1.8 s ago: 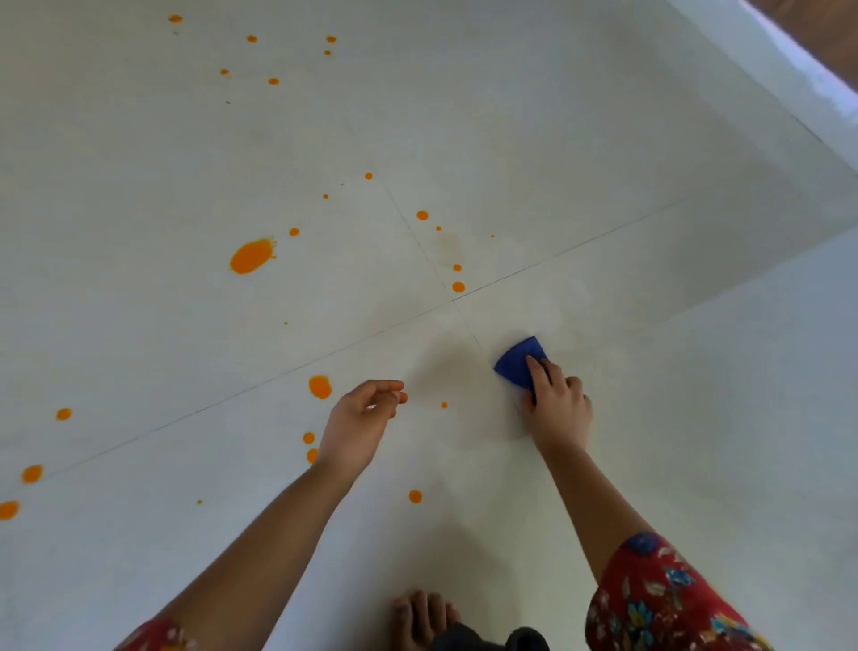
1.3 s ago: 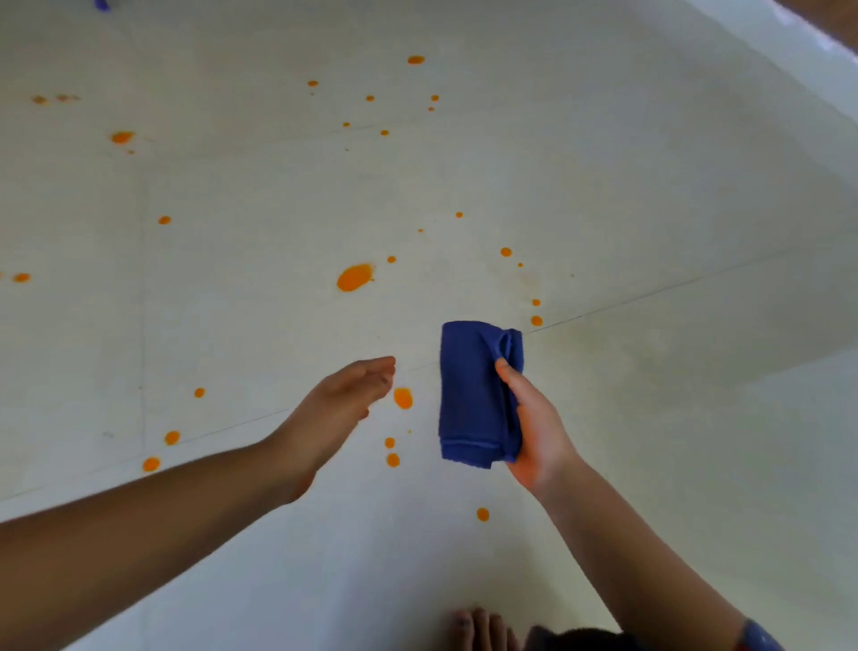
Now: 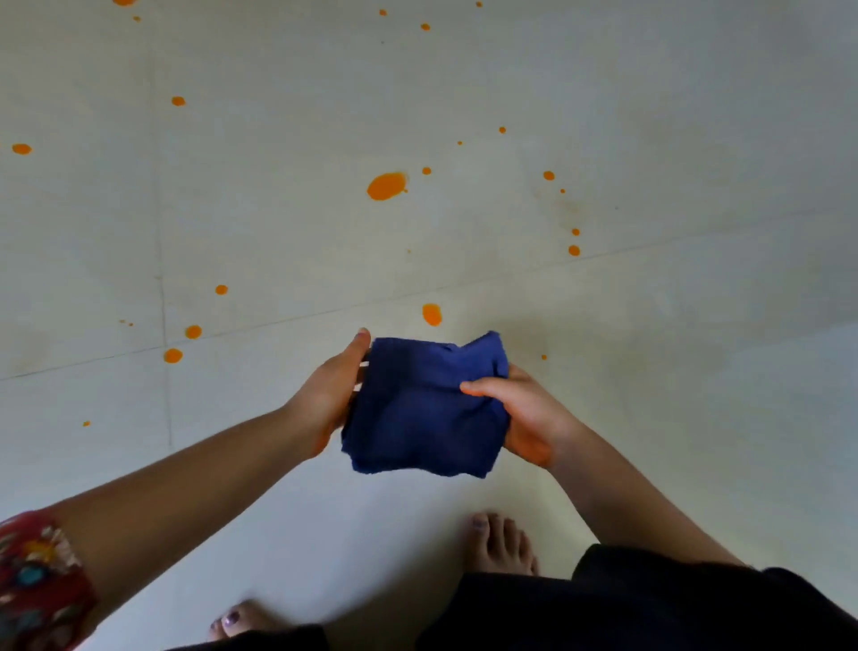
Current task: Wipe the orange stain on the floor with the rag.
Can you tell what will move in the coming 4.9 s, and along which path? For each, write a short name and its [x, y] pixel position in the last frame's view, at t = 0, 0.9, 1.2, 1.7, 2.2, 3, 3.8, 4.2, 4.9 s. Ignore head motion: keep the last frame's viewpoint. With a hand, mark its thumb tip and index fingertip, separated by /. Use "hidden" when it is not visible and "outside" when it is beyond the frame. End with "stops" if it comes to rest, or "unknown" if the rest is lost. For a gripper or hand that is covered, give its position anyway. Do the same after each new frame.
blue rag: [426, 407] [571, 406] [552, 413] [554, 414] [540, 348] [428, 299] [476, 305] [466, 327] [453, 399]
left hand: [372, 330]/[397, 352] [416, 388]/[378, 336] [421, 396]/[378, 337] [421, 396]/[378, 342] [422, 396]/[377, 342] [422, 395]/[377, 342] [420, 395]/[376, 342] [329, 411]/[287, 374] [302, 421]/[270, 385]
right hand: [457, 386]/[445, 352] [556, 412]/[562, 381] [524, 408]/[520, 372] [529, 413]/[518, 379] [514, 338]/[512, 316] [406, 304]/[389, 283] [445, 305]/[447, 275] [435, 325]/[439, 295] [430, 420]/[403, 390]

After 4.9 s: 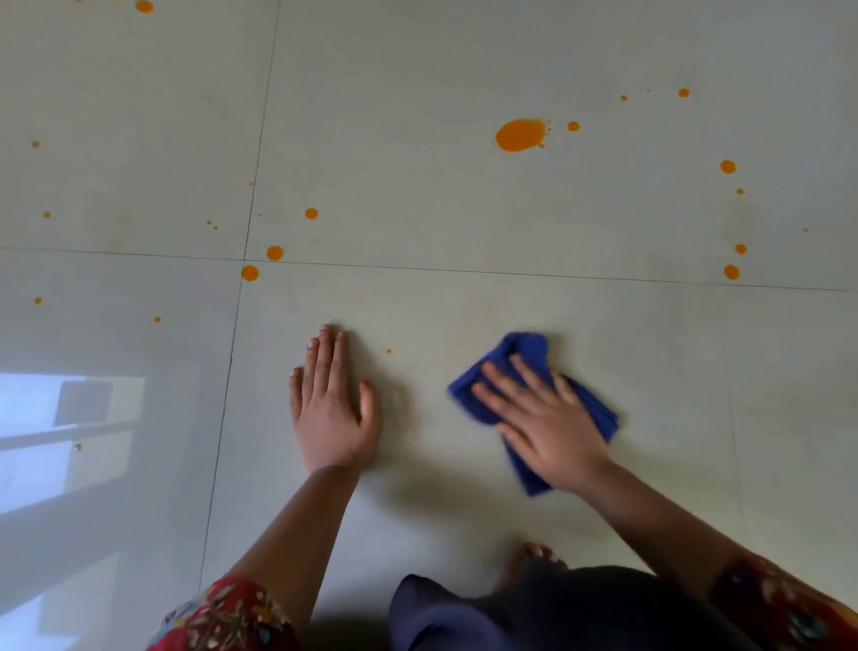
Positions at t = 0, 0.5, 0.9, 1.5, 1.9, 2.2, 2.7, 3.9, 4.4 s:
blue rag: [532, 409] [429, 418] [422, 307] [433, 413] [559, 339] [660, 417] [593, 351] [278, 430] [227, 424]
left hand: [363, 383]/[338, 333] [306, 407]/[291, 357] [295, 405]/[280, 359] [325, 393]/[311, 349] [442, 383]/[426, 329] [454, 393]/[435, 333] [401, 389]/[394, 332] [169, 463]/[147, 394] outside
right hand: [498, 423]/[477, 380] [403, 442]/[370, 417] [385, 322]/[367, 290] [400, 431]/[372, 403] [520, 336]/[516, 297] [618, 413]/[606, 369] [555, 351]/[541, 312] [261, 473]/[228, 436] [237, 453]/[189, 457]

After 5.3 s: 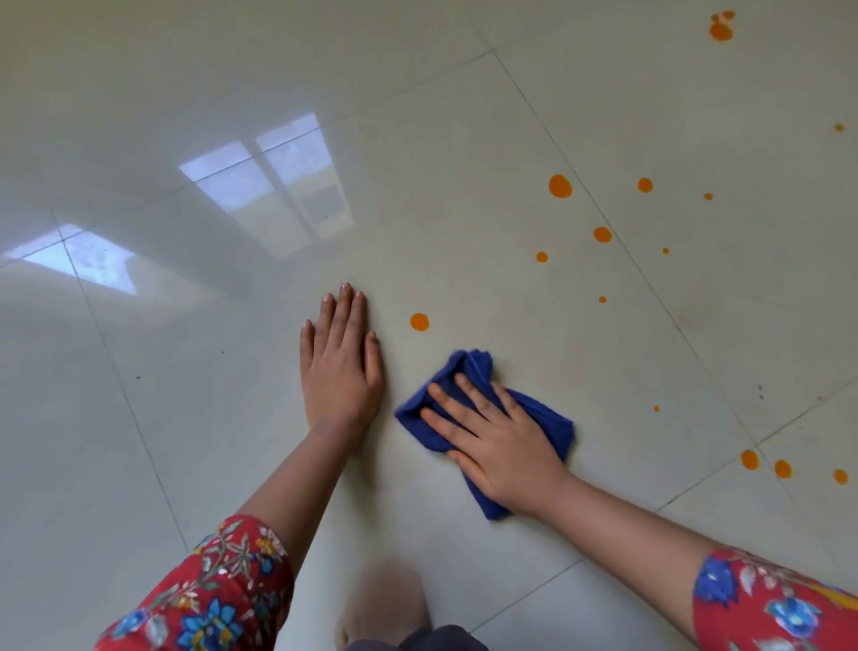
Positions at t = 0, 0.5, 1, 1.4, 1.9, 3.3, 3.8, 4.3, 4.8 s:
blue rag: [485, 428] [451, 371] [427, 314] [432, 338] [462, 325] [445, 187] [557, 351] [633, 494] [726, 516]
left hand: [365, 334]/[353, 292] [360, 335]/[346, 293] [360, 336]/[346, 292] [361, 336]/[346, 293] [364, 333]/[349, 291] [356, 334]/[337, 292] [479, 313]/[460, 267] [576, 406]/[569, 330] [647, 446]/[630, 375]
right hand: [449, 443]/[428, 400] [408, 377]/[400, 334] [391, 316]/[381, 280] [396, 342]/[392, 299] [432, 339]/[406, 307] [415, 179]/[415, 144] [523, 361]/[508, 320] [595, 499]/[584, 447] [683, 515]/[676, 464]

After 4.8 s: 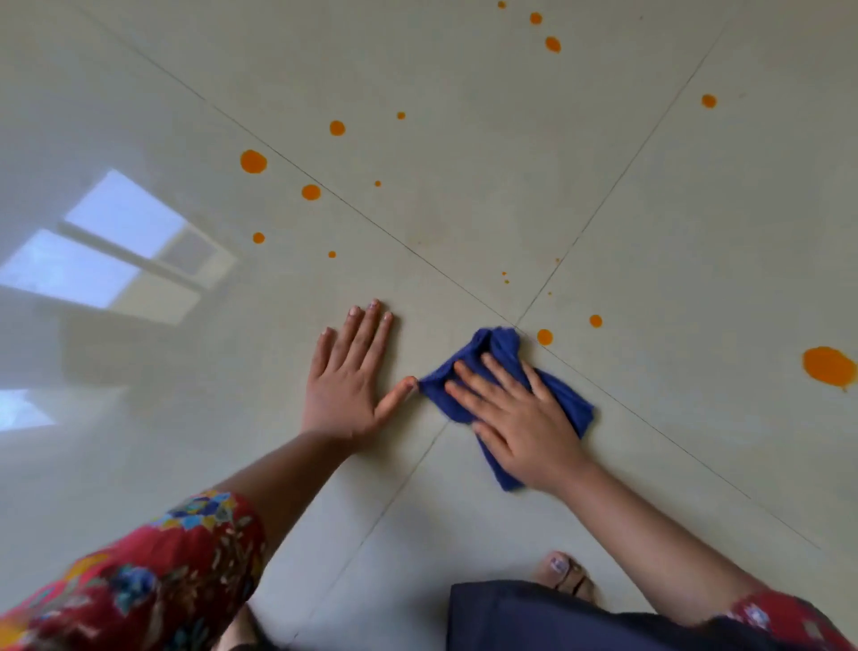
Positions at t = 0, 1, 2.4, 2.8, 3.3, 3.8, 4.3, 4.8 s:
blue rag: [507, 403] [618, 349] [565, 360] [493, 328] [479, 316] [468, 309] [485, 258] [431, 284]
left hand: [410, 374]/[384, 315] [416, 378]/[385, 313] [415, 377]/[386, 314] [415, 380]/[385, 315] [404, 379]/[388, 309] [378, 324]/[390, 258] [357, 302]/[373, 255] [250, 238]/[249, 195]
right hand: [474, 419]/[453, 376] [584, 337]/[592, 301] [532, 357]/[527, 317] [459, 334]/[449, 294] [446, 320]/[433, 286] [438, 329]/[418, 302] [448, 265]/[440, 218] [394, 293]/[383, 253]

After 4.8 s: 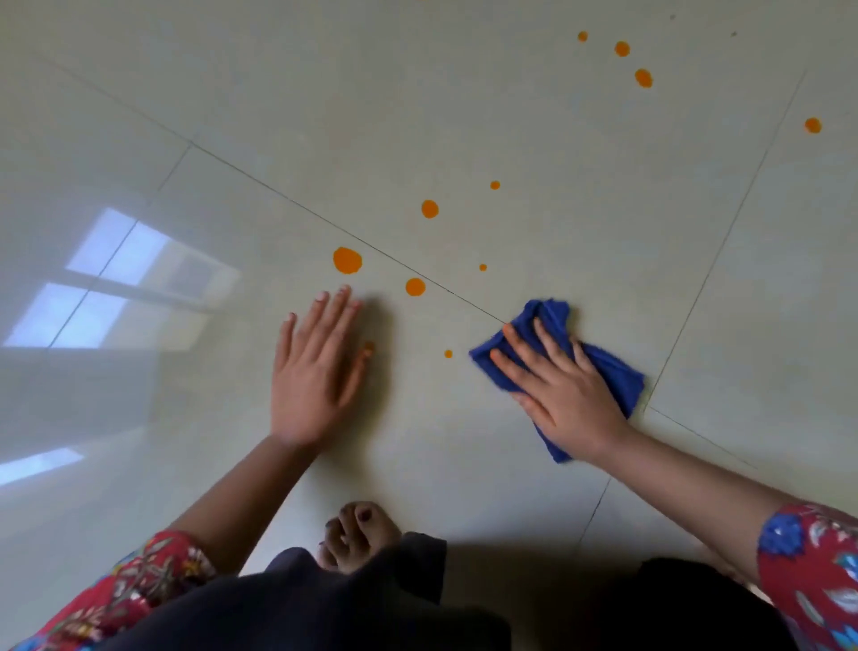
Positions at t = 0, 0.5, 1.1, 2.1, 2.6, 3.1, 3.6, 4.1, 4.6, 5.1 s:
blue rag: [559, 376] [484, 410] [394, 344] [420, 290] [564, 220] [605, 251] [659, 264] [674, 298] [669, 339] [756, 403]
left hand: [361, 350]/[351, 301] [318, 335]/[300, 288] [290, 333]/[273, 294] [337, 274]/[314, 229] [361, 264]/[336, 216] [350, 265]/[336, 218] [422, 283]/[416, 236] [423, 285]/[416, 237] [477, 281]/[482, 235] [653, 329]/[650, 274]
right hand: [516, 385]/[498, 342] [448, 430]/[415, 391] [356, 366]/[324, 331] [374, 306]/[352, 261] [522, 218]/[512, 178] [563, 253]/[547, 210] [617, 259]/[612, 214] [627, 292]/[623, 250] [626, 321]/[637, 276] [711, 406]/[696, 359]

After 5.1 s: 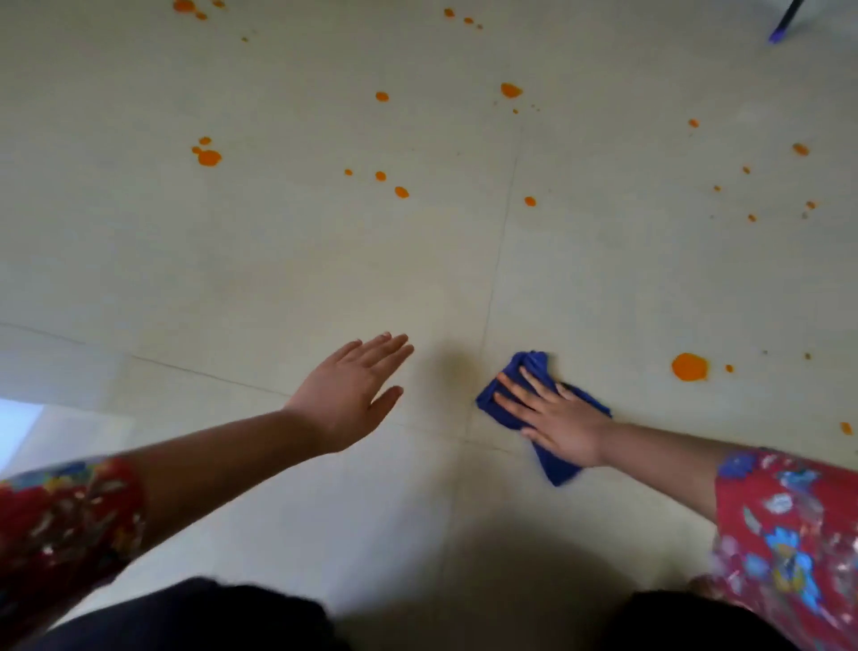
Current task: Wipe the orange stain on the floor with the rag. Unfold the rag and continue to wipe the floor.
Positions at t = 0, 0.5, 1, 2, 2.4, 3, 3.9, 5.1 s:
blue rag: [544, 412] [694, 455] [738, 434] [722, 419] [684, 479] [657, 429] [772, 451] [706, 399]
left hand: [404, 380]/[413, 336] [579, 388]/[575, 345] [625, 360]/[609, 329] [576, 377]/[575, 342] [576, 375]/[572, 348] [519, 408]/[513, 377] [697, 415]/[684, 380] [661, 332]/[656, 339]
right hand: [518, 425]/[495, 389] [655, 442]/[652, 408] [705, 425]/[703, 392] [687, 424]/[676, 387] [655, 496]/[638, 454] [627, 435]/[614, 398] [741, 442]/[737, 409] [759, 469]/[759, 469]

